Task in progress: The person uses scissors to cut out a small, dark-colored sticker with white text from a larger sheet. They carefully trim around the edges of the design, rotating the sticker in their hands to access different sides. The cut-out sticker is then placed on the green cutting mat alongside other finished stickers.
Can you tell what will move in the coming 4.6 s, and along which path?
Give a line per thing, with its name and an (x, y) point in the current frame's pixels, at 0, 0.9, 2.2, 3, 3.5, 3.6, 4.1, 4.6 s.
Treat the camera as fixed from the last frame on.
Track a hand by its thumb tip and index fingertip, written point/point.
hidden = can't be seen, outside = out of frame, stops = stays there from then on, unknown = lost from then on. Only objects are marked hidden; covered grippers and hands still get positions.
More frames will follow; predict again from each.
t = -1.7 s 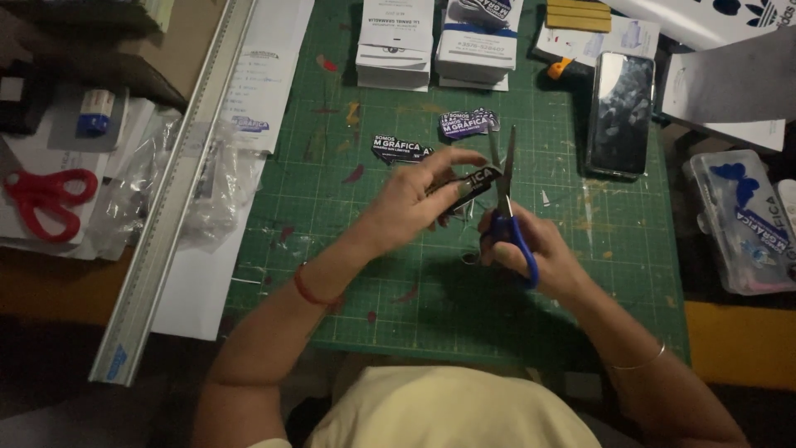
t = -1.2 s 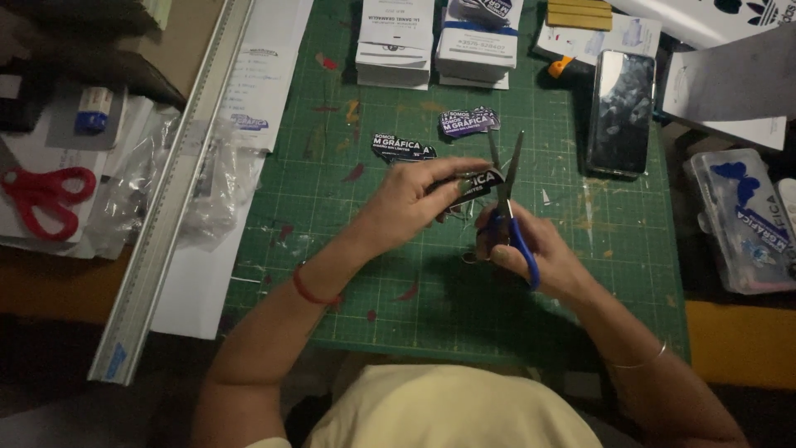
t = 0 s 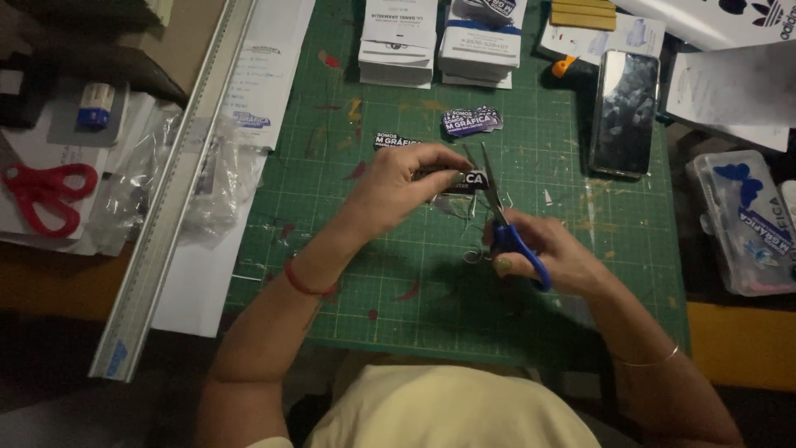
blue-handled scissors: (501, 218) (513, 206) (497, 223) (498, 220) (496, 217) (496, 218) (490, 224) (493, 226)
black sticker with white text: (455, 182) (469, 159) (469, 179) (464, 174) (461, 164) (459, 163) (469, 166) (475, 171)
left hand: (457, 178)/(472, 166) (465, 186)/(460, 122) (482, 194)/(463, 222) (477, 192)/(460, 221) (468, 188)/(457, 218) (465, 182)/(457, 212) (474, 185)/(464, 203) (479, 194)/(463, 216)
right hand: (494, 264)/(488, 246) (497, 251)/(493, 235) (474, 273)/(475, 254) (480, 269)/(475, 247) (479, 267)/(477, 248) (478, 267)/(478, 249) (473, 273)/(472, 247) (474, 275)/(469, 247)

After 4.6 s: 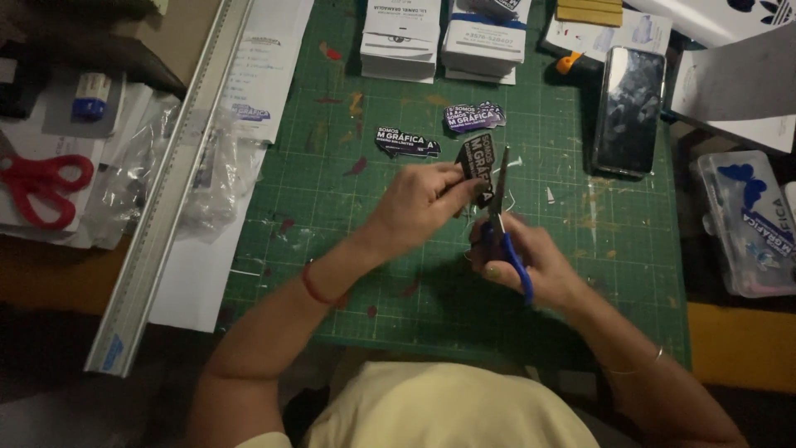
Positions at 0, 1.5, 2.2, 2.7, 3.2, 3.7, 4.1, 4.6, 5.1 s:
black sticker with white text: (479, 168) (489, 166) (489, 168) (489, 173) (490, 178) (493, 182) (492, 180) (490, 198) (487, 197)
left hand: (483, 191)/(466, 213) (487, 188)/(472, 210) (485, 190)/(467, 214) (483, 196)/(470, 217) (490, 199)/(482, 223) (491, 205)/(476, 228) (487, 197)/(480, 208) (489, 197)/(485, 214) (480, 199)/(483, 212)

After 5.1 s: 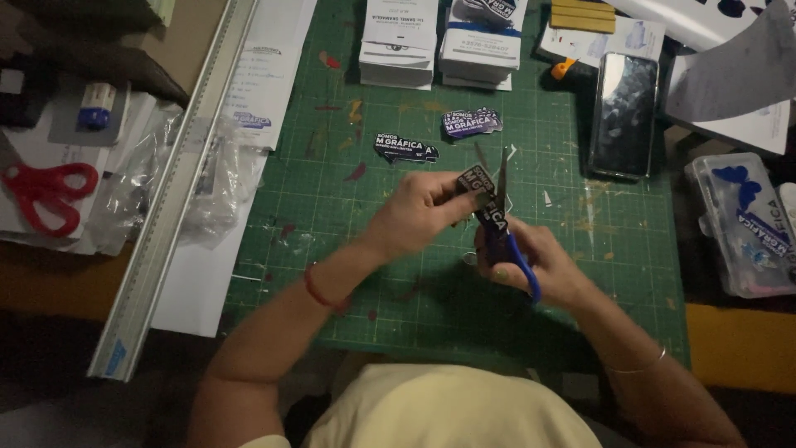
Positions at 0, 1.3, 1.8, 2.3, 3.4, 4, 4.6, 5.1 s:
black sticker with white text: (484, 199) (487, 207) (489, 208) (482, 215) (476, 226) (477, 231) (495, 215) (486, 217)
left hand: (478, 202)/(481, 215) (485, 210)/(488, 218) (491, 205)/(486, 225) (476, 213)/(478, 223) (477, 224)/(470, 239) (475, 228)/(472, 240) (484, 209)/(490, 222) (481, 213)/(484, 227)

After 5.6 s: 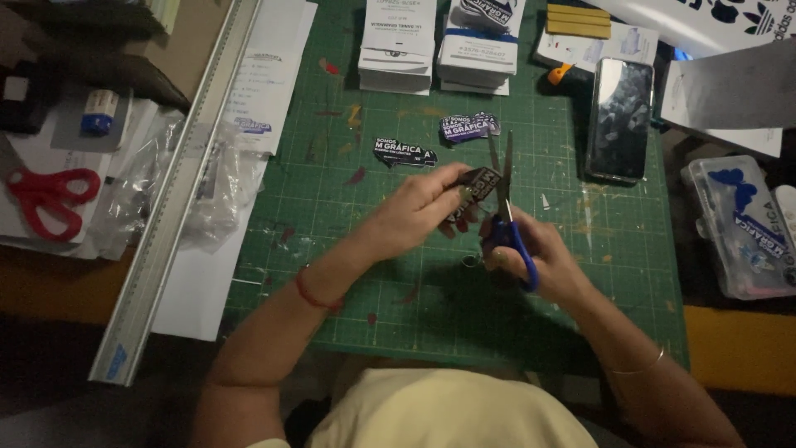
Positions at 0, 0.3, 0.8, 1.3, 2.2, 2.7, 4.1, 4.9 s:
blue-handled scissors: (505, 213) (495, 219) (493, 223) (495, 226) (491, 225) (490, 228) (494, 227) (522, 210)
black sticker with white text: (470, 197) (461, 197) (464, 203) (467, 205) (461, 203) (456, 206) (464, 230) (406, 132)
left hand: (459, 192)/(480, 178) (465, 183)/(469, 194) (473, 195)/(473, 206) (475, 196)/(475, 208) (466, 197)/(470, 210) (464, 203)/(463, 217) (471, 227)/(464, 242) (389, 127)/(383, 118)
right hand: (488, 254)/(484, 237) (479, 265)/(475, 241) (473, 273)/(471, 251) (473, 273)/(469, 247) (477, 273)/(469, 249) (479, 281)/(473, 256) (481, 275)/(474, 251) (513, 251)/(494, 237)

